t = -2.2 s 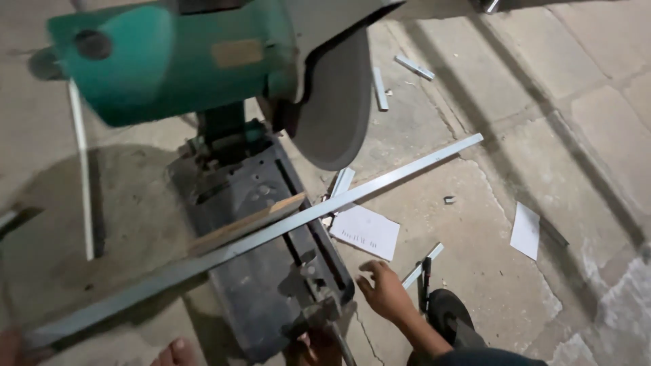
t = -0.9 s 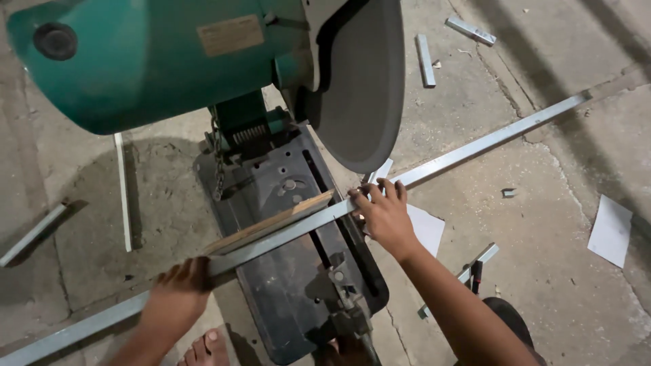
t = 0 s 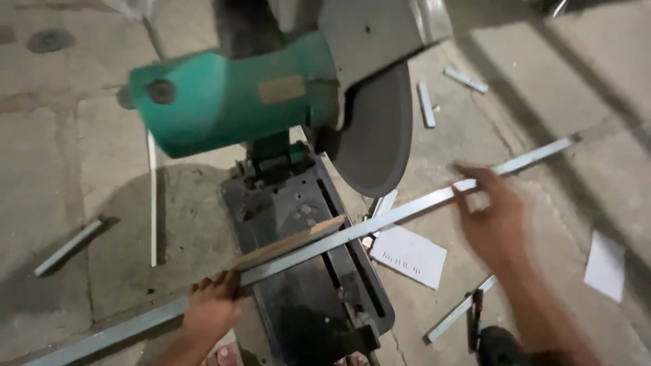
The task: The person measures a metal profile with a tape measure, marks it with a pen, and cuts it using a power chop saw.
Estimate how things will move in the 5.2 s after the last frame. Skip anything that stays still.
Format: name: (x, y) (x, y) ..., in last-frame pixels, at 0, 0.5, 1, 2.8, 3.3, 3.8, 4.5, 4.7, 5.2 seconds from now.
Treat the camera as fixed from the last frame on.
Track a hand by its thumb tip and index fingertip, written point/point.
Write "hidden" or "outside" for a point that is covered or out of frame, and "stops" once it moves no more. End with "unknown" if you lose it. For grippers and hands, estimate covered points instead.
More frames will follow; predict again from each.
long silver metal profile: (300, 255) (258, 265) (254, 262) outside outside outside (254, 279) (266, 279) (262, 268)
green chop saw head with handle and blade: (305, 94) (305, 94) (340, 118) hidden hidden hidden (248, 79) stops
left hand: (242, 288)/(234, 271) (230, 292)/(217, 263) (234, 283)/(219, 263) outside outside outside (187, 331)/(173, 313) (190, 325)/(181, 313) (250, 283)/(242, 264)

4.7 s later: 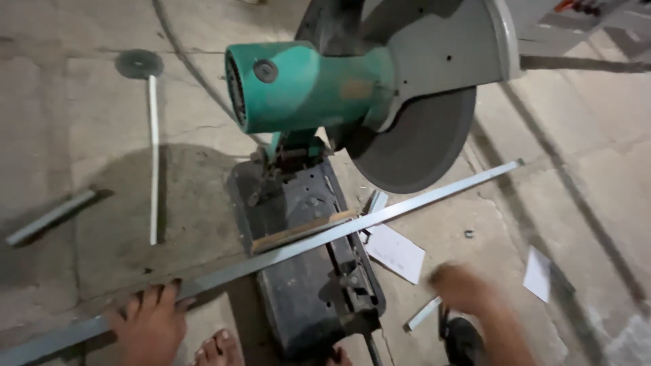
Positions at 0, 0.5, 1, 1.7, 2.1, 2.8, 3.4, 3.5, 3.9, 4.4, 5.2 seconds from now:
long silver metal profile: (259, 262) (258, 251) (176, 276) (176, 276) (179, 272) (182, 276) (186, 278) (187, 280) (185, 297) (183, 297) (161, 305)
green chop saw head with handle and blade: (374, 89) (374, 89) (341, 174) (325, 185) (335, 179) (345, 181) (337, 175) (334, 176) (331, 184) (330, 187) (369, 194)
left hand: (182, 302)/(172, 290) (246, 264)/(239, 246) (237, 263)/(237, 241) (242, 264)/(243, 242) (247, 260)/(247, 235) (251, 262)/(246, 244) (254, 266)/(248, 257) (256, 267)/(248, 257) (259, 278)/(243, 267) (259, 276)/(241, 267) (247, 286)/(229, 271)
right hand: (362, 313)/(368, 311) (317, 335)/(324, 336) (471, 223)/(488, 199) (413, 290)/(417, 246) (408, 296)/(405, 250) (403, 284)/(406, 261) (402, 281)/(401, 254) (398, 278)/(396, 253) (392, 283)/(396, 265) (383, 288)/(391, 269) (409, 288)/(401, 234)

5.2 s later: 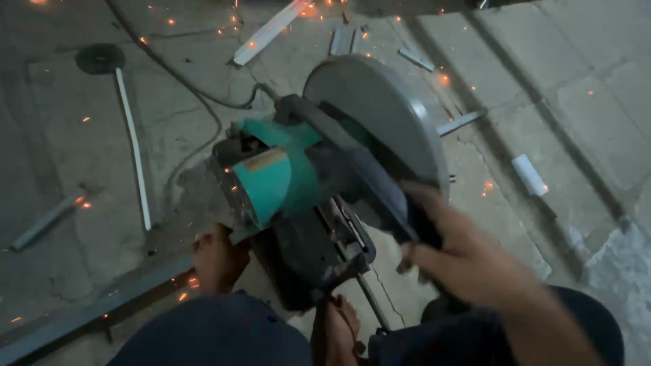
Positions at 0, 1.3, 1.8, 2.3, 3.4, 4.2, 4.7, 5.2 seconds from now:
long silver metal profile: (168, 270) (270, 198) (274, 195) (282, 182) (196, 218) (190, 219) (196, 220) (194, 222)
green chop saw head with handle and blade: (336, 165) (367, 6) (364, 1) outside (412, 13) (351, 108) (351, 118) (349, 127)
left hand: (249, 241)/(229, 229) (134, 274)/(101, 261) (255, 212)/(227, 183) (215, 227)/(193, 214) (256, 203)/(248, 182) stops
right hand: (402, 249)/(394, 187) (352, 294)/(357, 295) (331, 267)/(335, 260) (247, 269)/(245, 273) outside (439, 184)/(438, 135) (422, 206)/(422, 155) (404, 212)/(412, 181)

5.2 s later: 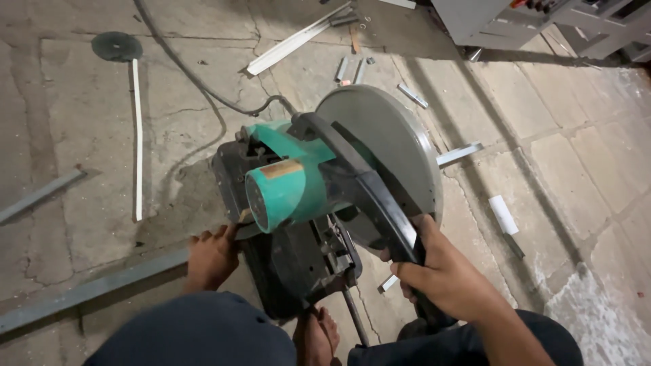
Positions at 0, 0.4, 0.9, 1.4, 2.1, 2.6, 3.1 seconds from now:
long silver metal profile: (171, 259) (175, 259) (178, 256) (181, 252) (192, 250) (194, 245) (179, 264)
left hand: (237, 245)/(235, 222) (240, 246)/(237, 223) (240, 244)/(237, 227) (242, 247)/(234, 233) (251, 252)/(241, 241) (248, 245)/(242, 236) (246, 241)/(236, 229)

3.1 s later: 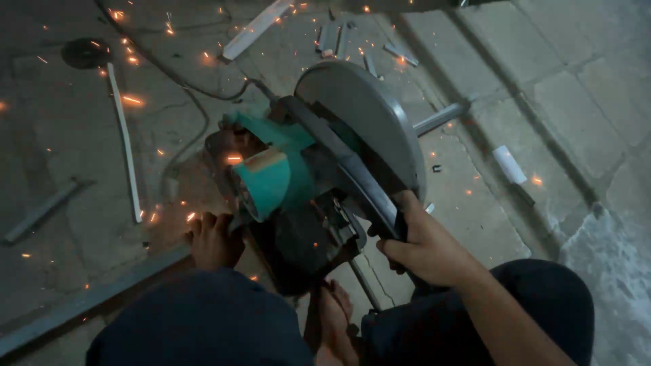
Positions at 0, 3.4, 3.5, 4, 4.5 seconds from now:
long silver metal profile: (158, 264) (341, 254) stops
green chop saw head with handle and blade: (325, 165) (371, 51) stops
short silver metal channel: hidden (483, 231) (474, 215) (525, 239) (534, 250)
left hand: (242, 228)/(231, 217) (480, 200)/(470, 201) (471, 192)/(467, 189) (475, 186)/(467, 178) (470, 190)/(467, 175)

